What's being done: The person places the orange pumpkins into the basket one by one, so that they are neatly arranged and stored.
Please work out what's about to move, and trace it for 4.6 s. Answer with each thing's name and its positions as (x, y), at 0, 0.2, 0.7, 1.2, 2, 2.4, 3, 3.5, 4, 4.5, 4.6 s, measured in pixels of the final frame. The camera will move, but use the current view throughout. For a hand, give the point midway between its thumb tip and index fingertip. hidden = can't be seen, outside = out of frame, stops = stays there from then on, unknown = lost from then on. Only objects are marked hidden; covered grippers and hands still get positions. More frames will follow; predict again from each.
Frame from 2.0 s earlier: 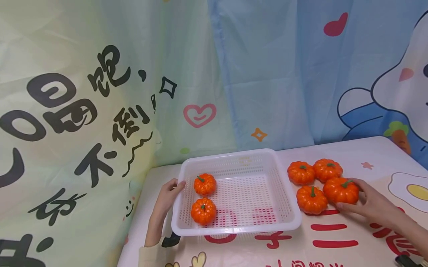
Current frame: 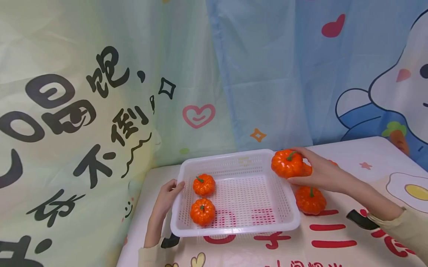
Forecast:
small orange pumpkin: (287, 164) (277, 164) (259, 164) (249, 164) (230, 169) (228, 178) (228, 183) stops
right hand: (292, 164) (282, 163) (264, 164) (254, 164) (236, 169) (233, 178) (233, 183) (232, 184) (233, 183) stops

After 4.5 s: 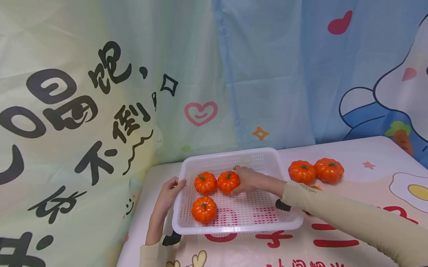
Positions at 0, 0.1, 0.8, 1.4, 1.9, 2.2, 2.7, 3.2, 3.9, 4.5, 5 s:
right hand: (237, 180) (237, 180) (242, 172) (259, 163) (283, 149) (306, 144) (335, 149) (340, 157) (333, 167) (332, 168) (333, 162)

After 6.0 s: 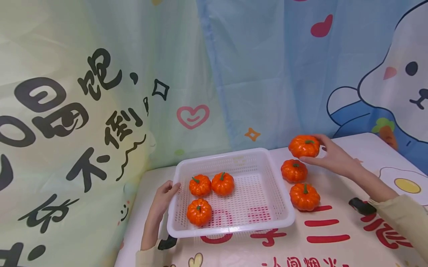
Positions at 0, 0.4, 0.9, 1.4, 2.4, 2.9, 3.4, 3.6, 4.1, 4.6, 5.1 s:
small orange pumpkin: (304, 147) (295, 147) (279, 153) (263, 158) (244, 180) (237, 188) (232, 197) (229, 200) (227, 206) (228, 207) (222, 209)
right hand: (309, 146) (301, 146) (283, 153) (268, 158) (247, 180) (241, 189) (235, 196) (232, 198) (230, 204) (233, 205) (229, 206)

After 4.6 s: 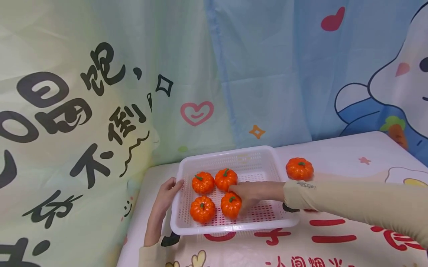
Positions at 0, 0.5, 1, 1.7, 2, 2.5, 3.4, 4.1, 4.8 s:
right hand: (237, 203) (232, 205) (232, 203) (231, 197) (232, 188) (241, 172) (293, 158) (310, 170) (311, 187)

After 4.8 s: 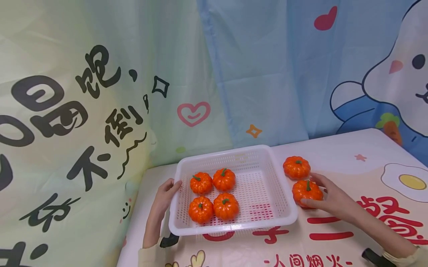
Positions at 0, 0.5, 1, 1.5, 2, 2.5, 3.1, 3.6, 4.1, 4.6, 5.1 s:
small orange pumpkin: (308, 194) (307, 194) (307, 193) (308, 193) (307, 187) (304, 175) (286, 162) (266, 159) (254, 159) (245, 165) (245, 169)
right hand: (308, 185) (309, 190) (310, 192) (309, 192) (310, 186) (307, 176) (288, 164) (269, 159) (256, 160) (250, 164) (251, 168)

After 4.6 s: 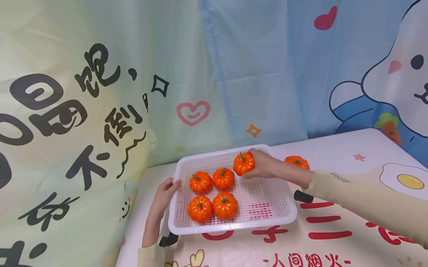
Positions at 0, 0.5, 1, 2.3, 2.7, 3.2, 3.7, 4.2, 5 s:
small orange pumpkin: (245, 165) (244, 168) (243, 171) (246, 177) stops
right hand: (249, 164) (250, 167) (247, 169) (249, 178) (250, 175) (247, 170) (247, 164) (271, 143) (302, 149)

